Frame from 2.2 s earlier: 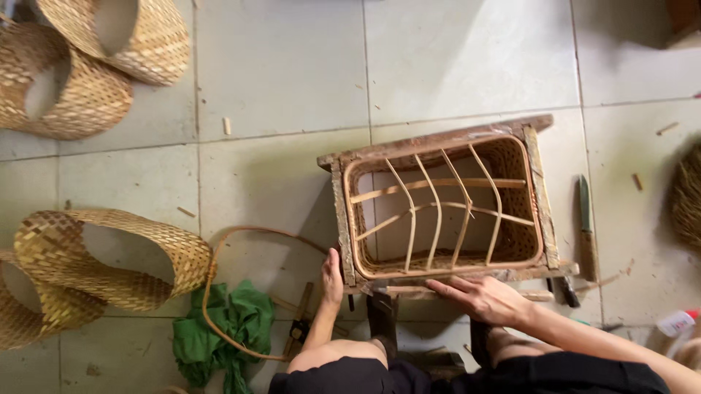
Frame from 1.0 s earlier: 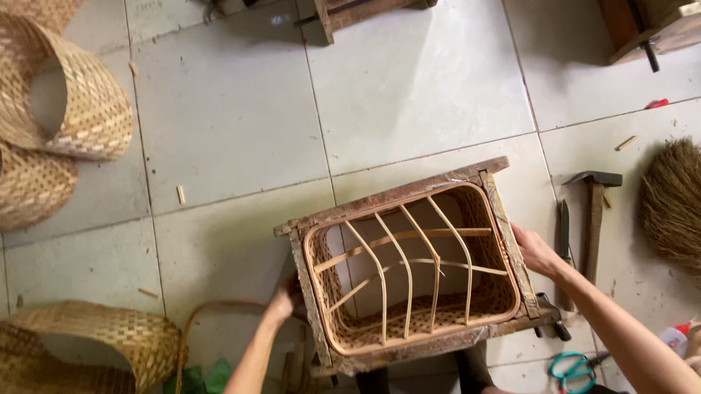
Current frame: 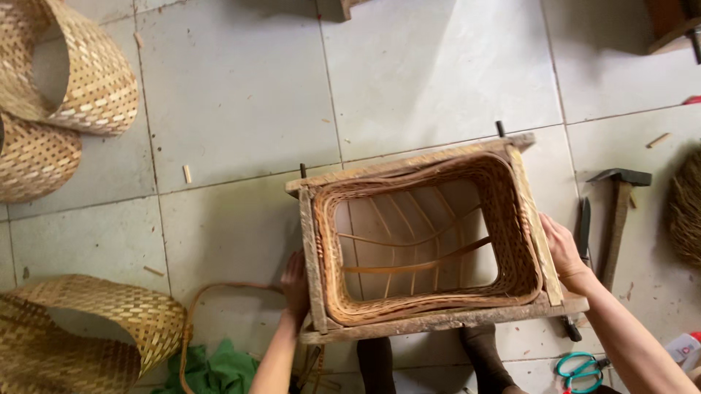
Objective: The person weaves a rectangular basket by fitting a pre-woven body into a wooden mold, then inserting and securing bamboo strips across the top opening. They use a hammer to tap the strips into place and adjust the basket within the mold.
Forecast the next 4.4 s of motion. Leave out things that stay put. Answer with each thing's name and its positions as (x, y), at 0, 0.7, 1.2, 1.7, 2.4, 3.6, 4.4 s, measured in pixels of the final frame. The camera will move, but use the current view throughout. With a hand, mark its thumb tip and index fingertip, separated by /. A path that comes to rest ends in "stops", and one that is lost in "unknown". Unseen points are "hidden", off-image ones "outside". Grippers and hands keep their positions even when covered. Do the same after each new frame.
hammer with wooden handle: (618, 219) (618, 219) (618, 219) (649, 208) (418, 255) (457, 261) (430, 272)
flat bamboo stick: hidden (301, 317) (251, 307) (349, 212) (355, 212) (393, 207) (339, 218)
left hand: (309, 263)/(309, 251) (292, 313)/(290, 304) (241, 304)/(240, 302) (358, 209)/(357, 205) (364, 204)/(370, 196) (400, 206)/(403, 197) (346, 214)/(340, 207)

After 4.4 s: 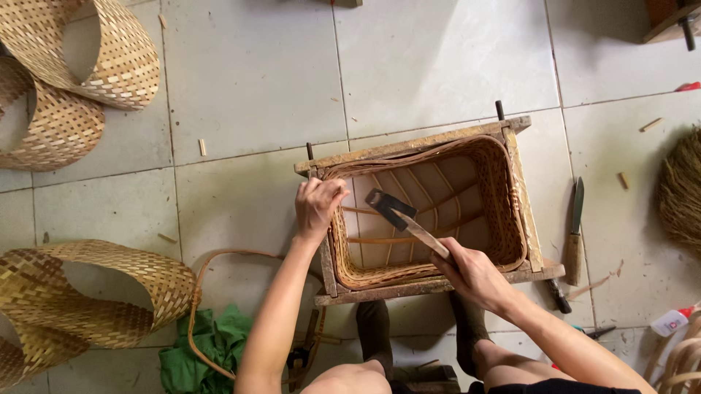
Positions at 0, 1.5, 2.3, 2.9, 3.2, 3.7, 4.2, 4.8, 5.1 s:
hammer with wooden handle: (422, 233) (396, 278) (431, 256) (439, 261) (451, 248) (573, 200) (610, 216) (618, 204) (618, 204)
flat bamboo stick: (342, 193) (341, 258) (373, 249) (388, 250) (404, 246) (320, 229) (312, 341) (318, 320) (318, 320)
left hand: (349, 189)/(343, 183) (344, 256)/(346, 245) (385, 266)/(379, 262) (406, 270)/(401, 266) (418, 264)/(416, 262) (311, 266)/(321, 257) (311, 342)/(309, 355) (323, 234)/(323, 216) (304, 230)/(304, 224)
right hand: (436, 261)/(436, 246) (425, 302)/(425, 285) (456, 295)/(447, 266) (468, 308)/(457, 278) (486, 302)/(473, 274) (558, 249)/(562, 237) (600, 228)/(621, 222) (510, 204)/(513, 195) (529, 207)/(530, 200)

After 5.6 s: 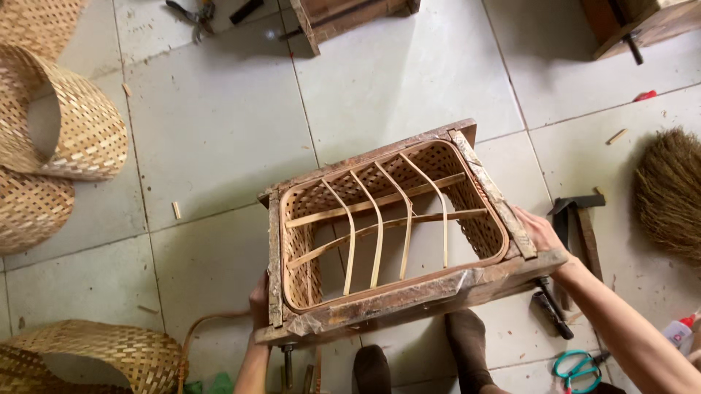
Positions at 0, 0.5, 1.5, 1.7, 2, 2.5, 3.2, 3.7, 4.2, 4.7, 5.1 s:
wooden mold with woven basket: (394, 235) (405, 230) (397, 256) (395, 257) (399, 254) (400, 254) (400, 253) (395, 233) (388, 234) (391, 245) (390, 244)
left hand: (281, 281)/(280, 268) (265, 284)/(267, 269) (292, 251)/(292, 238) (289, 257)/(286, 241) (295, 245)/(298, 233) (296, 251)/(299, 238) (303, 259)/(301, 236) (280, 263)/(276, 247) (287, 278)/(280, 262) (298, 219)/(295, 209) (316, 220)/(328, 194)
right hand: (503, 240)/(507, 205) (533, 220)/(535, 205) (475, 195)/(479, 171) (487, 196)/(492, 181) (477, 190)/(483, 180) (419, 195)/(411, 180) (517, 177)/(516, 171) (508, 222)/(507, 209) (491, 235)/(491, 209) (498, 233)/(486, 213) (555, 229)/(576, 210)

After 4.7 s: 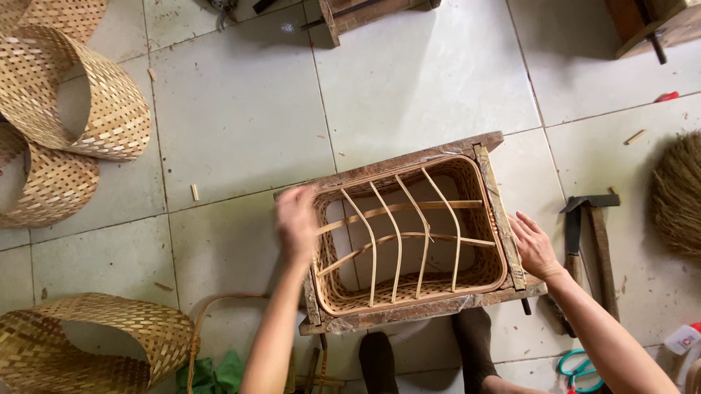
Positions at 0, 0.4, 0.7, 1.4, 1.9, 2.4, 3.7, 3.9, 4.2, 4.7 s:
wooden mold with woven basket: (403, 235) (194, 128) stops
hammer with wooden handle: (600, 243) (594, 236) (594, 243) (313, 212) (378, 205) (592, 234) (654, 224) outside outside outside
second wooden mold with woven basket: (655, 24) (655, 24) (655, 24) (655, 24) (655, 24) (655, 24) (655, 24) (655, 24) (655, 24) outside
left hand: (312, 207)/(310, 197) (329, 210)/(342, 184) (308, 217)/(307, 195) (313, 224)/(303, 201) (353, 200)/(341, 175) (508, 291)/(531, 263) (289, 217)/(289, 192) (330, 231)/(322, 222) (354, 250)/(348, 251) (384, 227)/(392, 221)
right hand: (510, 232)/(499, 211) (569, 231)/(592, 212) (588, 224)/(611, 208) (363, 207)/(345, 176) (428, 201)/(415, 169) (577, 217)/(586, 202) (584, 213)/(574, 214) (665, 120)/(654, 130) outside/(698, 66) (628, 150)/(633, 154)

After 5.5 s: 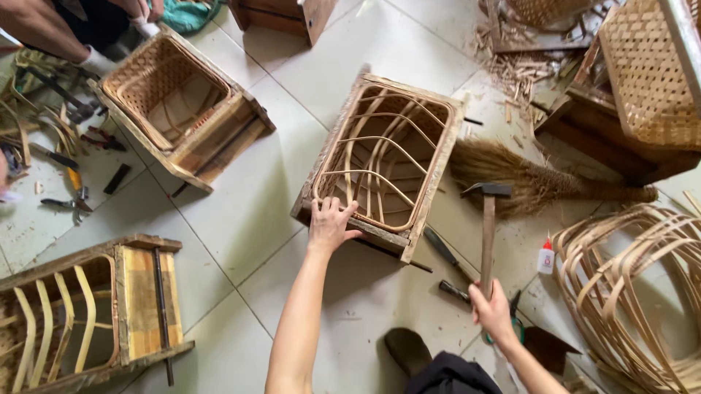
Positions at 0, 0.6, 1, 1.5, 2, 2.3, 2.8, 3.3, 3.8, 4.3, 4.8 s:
hammer with wooden handle: (487, 241) (472, 237) (470, 218) (469, 209) stops
second wooden mold with woven basket: (383, 164) (322, 239) (316, 254) (311, 264) (328, 289) (345, 299) (347, 301) (339, 308) (331, 294) (317, 286) (335, 296)
bunch of bent bamboo strips: (381, 155) (337, 264) (300, 299) (279, 310) outside (306, 385) (310, 382) (268, 382) (231, 314) (267, 261) (245, 301)
left hand: (360, 234)/(354, 201) (356, 297)/(328, 277) (354, 293)/(341, 270) (349, 282)/(341, 265) (376, 327)/(377, 315) (382, 345)/(379, 334) (388, 351)/(379, 339) (318, 323)/(283, 322) (303, 293)/(281, 302) (304, 282)/(286, 290) (316, 302)/(290, 306)
right hand: (470, 287)/(474, 283) (454, 274)/(458, 273) (493, 317)/(496, 316) (539, 324)/(537, 323) (333, 318)/(310, 303) (317, 364)/(338, 339) (300, 329)/(298, 320) (303, 342)/(306, 337) (293, 297)/(290, 280) (301, 243)/(289, 241) (310, 282)/(300, 287)

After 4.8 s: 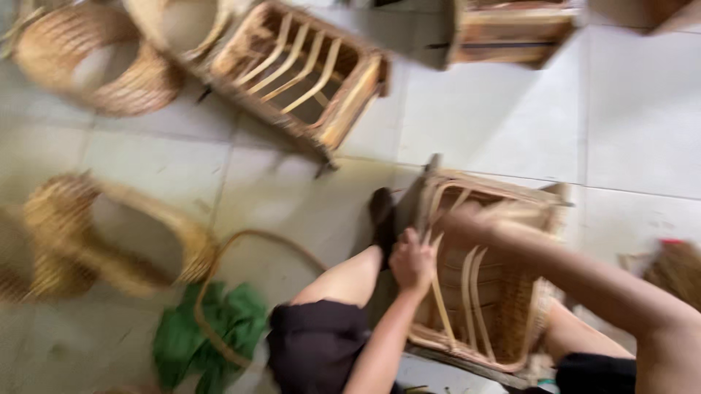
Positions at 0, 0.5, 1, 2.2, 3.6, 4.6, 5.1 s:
second wooden mold with woven basket: (487, 274) (474, 281) (470, 281) (462, 280) (476, 275) (464, 279) (464, 279)
bunch of bent bamboo strips: (493, 224) (509, 278) (503, 271) (452, 261) (448, 95) (375, 36) (375, 36)
left hand: (428, 251)/(408, 233) (420, 248)/(403, 234) (415, 250)/(399, 237) (412, 240)/(392, 235) (437, 238)/(422, 202) (422, 228)/(420, 202) (420, 227)/(419, 200)
right hand: (445, 235)/(430, 229) (509, 206)/(502, 217) (493, 213)/(492, 215) (436, 198)/(434, 206) (439, 110)/(448, 109) (453, 244)/(463, 216) (441, 248)/(455, 221)

